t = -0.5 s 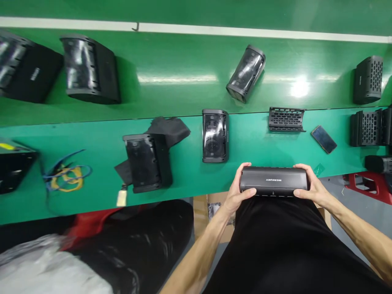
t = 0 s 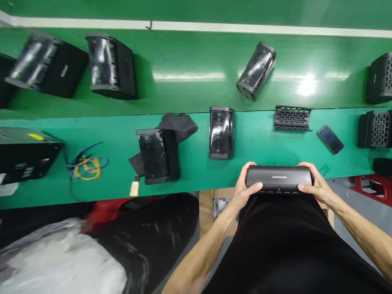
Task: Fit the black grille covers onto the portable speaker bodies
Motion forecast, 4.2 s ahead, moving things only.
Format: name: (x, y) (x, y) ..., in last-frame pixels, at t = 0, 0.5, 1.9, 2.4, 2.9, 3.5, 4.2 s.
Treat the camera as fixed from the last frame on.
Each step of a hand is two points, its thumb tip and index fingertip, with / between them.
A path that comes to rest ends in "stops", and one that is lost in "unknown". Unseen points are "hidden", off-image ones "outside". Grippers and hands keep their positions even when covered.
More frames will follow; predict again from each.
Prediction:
black portable speaker with grille: (279, 179) (277, 175) hidden hidden hidden hidden (349, 81)
black portable speaker body: (159, 155) (159, 155) (159, 155) (153, 157) (119, 165) (119, 156) (119, 156)
stack of black fabric sheets: (178, 127) (178, 127) (169, 127) (159, 130) (170, 139) (160, 135) (194, 148)
right hand: (298, 185)/(299, 166) (294, 177)/(296, 162) unknown

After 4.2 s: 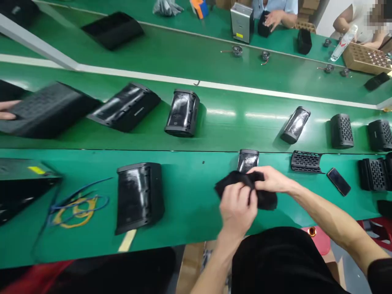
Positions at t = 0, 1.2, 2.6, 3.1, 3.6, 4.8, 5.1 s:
stack of black fabric sheets: (246, 189) (294, 172) stops
black perforated grille cover: (306, 162) (306, 162) (309, 164) (310, 187) (308, 190) (306, 187) (306, 183)
black fabric sheet: hidden (294, 185) (308, 167) (309, 189) (307, 192) (305, 189) (305, 183)
left hand: (250, 189)/(251, 190) (283, 182)/(283, 183) (298, 161)/(291, 156) (298, 182)/(290, 175) (293, 183)/(287, 177) (290, 180)/(286, 175) (282, 177)/(283, 170)
right hand: (252, 186)/(241, 178) (304, 190)/(307, 190) (321, 158)/(322, 161) (324, 181)/(322, 181) (324, 182)/(320, 183) (323, 183)/(320, 183) (325, 181)/(321, 180)

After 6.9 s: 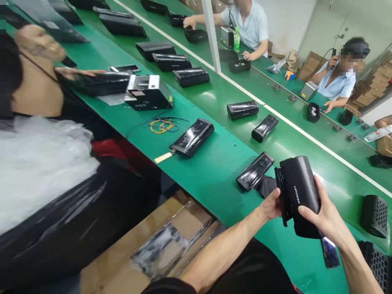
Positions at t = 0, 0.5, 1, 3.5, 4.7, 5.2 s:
black portable speaker body: (301, 196) (294, 195) (302, 194) (309, 215) (314, 207) (351, 197)
black perforated grille cover: (282, 196) (283, 199) (297, 198) (295, 219) (313, 206) (347, 194)
left hand: (279, 189)/(298, 191) (283, 191)/(298, 188) (297, 187)/(301, 184) (297, 211)/(293, 188) (279, 188)/(275, 182) (265, 200)/(265, 198)
right hand: (299, 204)/(315, 176) (292, 201)/(308, 174) (298, 200)/(312, 174) (297, 238)/(311, 209) (328, 225)/(328, 218) (346, 210)/(345, 216)

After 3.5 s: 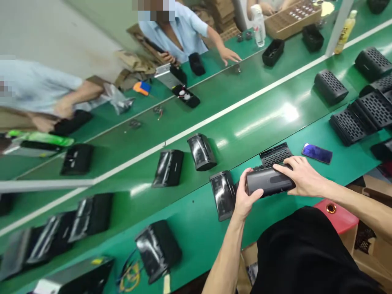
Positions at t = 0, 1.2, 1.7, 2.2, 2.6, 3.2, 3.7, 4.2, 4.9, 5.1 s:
black portable speaker body: (270, 180) (275, 157) (292, 105) stops
black perforated grille cover: (271, 189) (278, 154) (294, 104) hidden hidden hidden hidden hidden hidden hidden
black perforated grille cover: (276, 155) (276, 155) (276, 155) (276, 155) (276, 155) (276, 155) (279, 156) (275, 170) (276, 185) (276, 184)
black fabric sheet: hidden hidden hidden hidden (266, 192) (278, 160) (281, 159) (276, 171) (277, 185) (277, 184)
left hand: (263, 187)/(251, 168) (240, 187)/(241, 179) (256, 192)/(255, 191) (262, 193)/(264, 197) (268, 202)/(268, 204) (266, 159)/(266, 156) (268, 163)/(265, 162) unknown
right hand: (290, 189)/(275, 164) (296, 154)/(297, 144) (304, 116)/(309, 119) (269, 195)/(265, 183) (262, 191)/(268, 190) (285, 151)/(289, 154) (292, 154)/(295, 152) (287, 160)/(294, 159) (284, 170)/(288, 168) (282, 169)/(286, 168)

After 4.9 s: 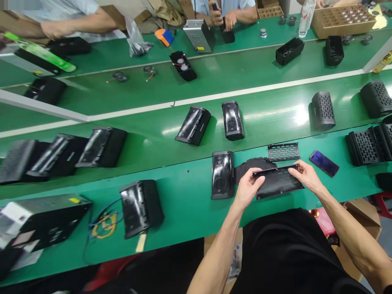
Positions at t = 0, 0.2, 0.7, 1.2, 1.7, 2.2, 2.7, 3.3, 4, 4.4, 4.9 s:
black portable speaker body: (233, 120) (233, 120) (233, 120) (233, 120) (233, 120) (233, 120) (233, 120) (233, 120) (233, 120) (246, 115) (292, 117)
black perforated grille cover: (279, 181) (278, 180) (276, 180) (275, 179) (276, 180) (275, 180) (275, 180) (273, 176) (265, 186) (233, 179) (235, 182)
black fabric sheet: (279, 182) (278, 181) (276, 181) (275, 180) (276, 180) (275, 181) (275, 181) (273, 177) (264, 186) (233, 179) (235, 182)
left hand: (264, 176)/(262, 172) (263, 174)/(261, 170) (257, 176)/(257, 171) (256, 178)/(257, 170) (256, 181)/(257, 171) (253, 181)/(256, 171) (254, 184)/(255, 170) (252, 183)/(253, 169) (254, 165)/(275, 176) (219, 169)/(245, 164) (219, 172)/(246, 163)
right hand: (289, 170)/(291, 169) (288, 168)/(290, 168) (292, 169)/(290, 169) (292, 167)/(294, 171) (291, 167)/(294, 171) (293, 166)/(292, 167) (292, 166)/(290, 167) (288, 161)/(292, 162) (267, 155)/(271, 155) (242, 123)/(251, 116) (309, 120)/(287, 116)

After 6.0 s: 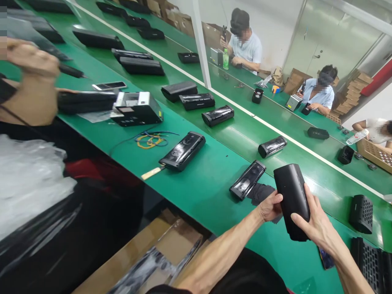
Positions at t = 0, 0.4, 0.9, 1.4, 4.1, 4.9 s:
black portable speaker body: (293, 201) (295, 195) (300, 200) (316, 210) (330, 178) (330, 178)
black perforated grille cover: (281, 204) (288, 209) (296, 216) (304, 222) hidden hidden
black perforated grille cover: hidden hidden hidden hidden (296, 206) (272, 235)
left hand: (283, 197)/(293, 190) (286, 193)/(290, 183) (281, 192)/(288, 163) (285, 195)/(296, 195) (277, 198)/(278, 197) (260, 214)/(262, 215)
right hand: (294, 212)/(305, 183) (295, 220)/(318, 193) (306, 230)/(319, 212) unknown

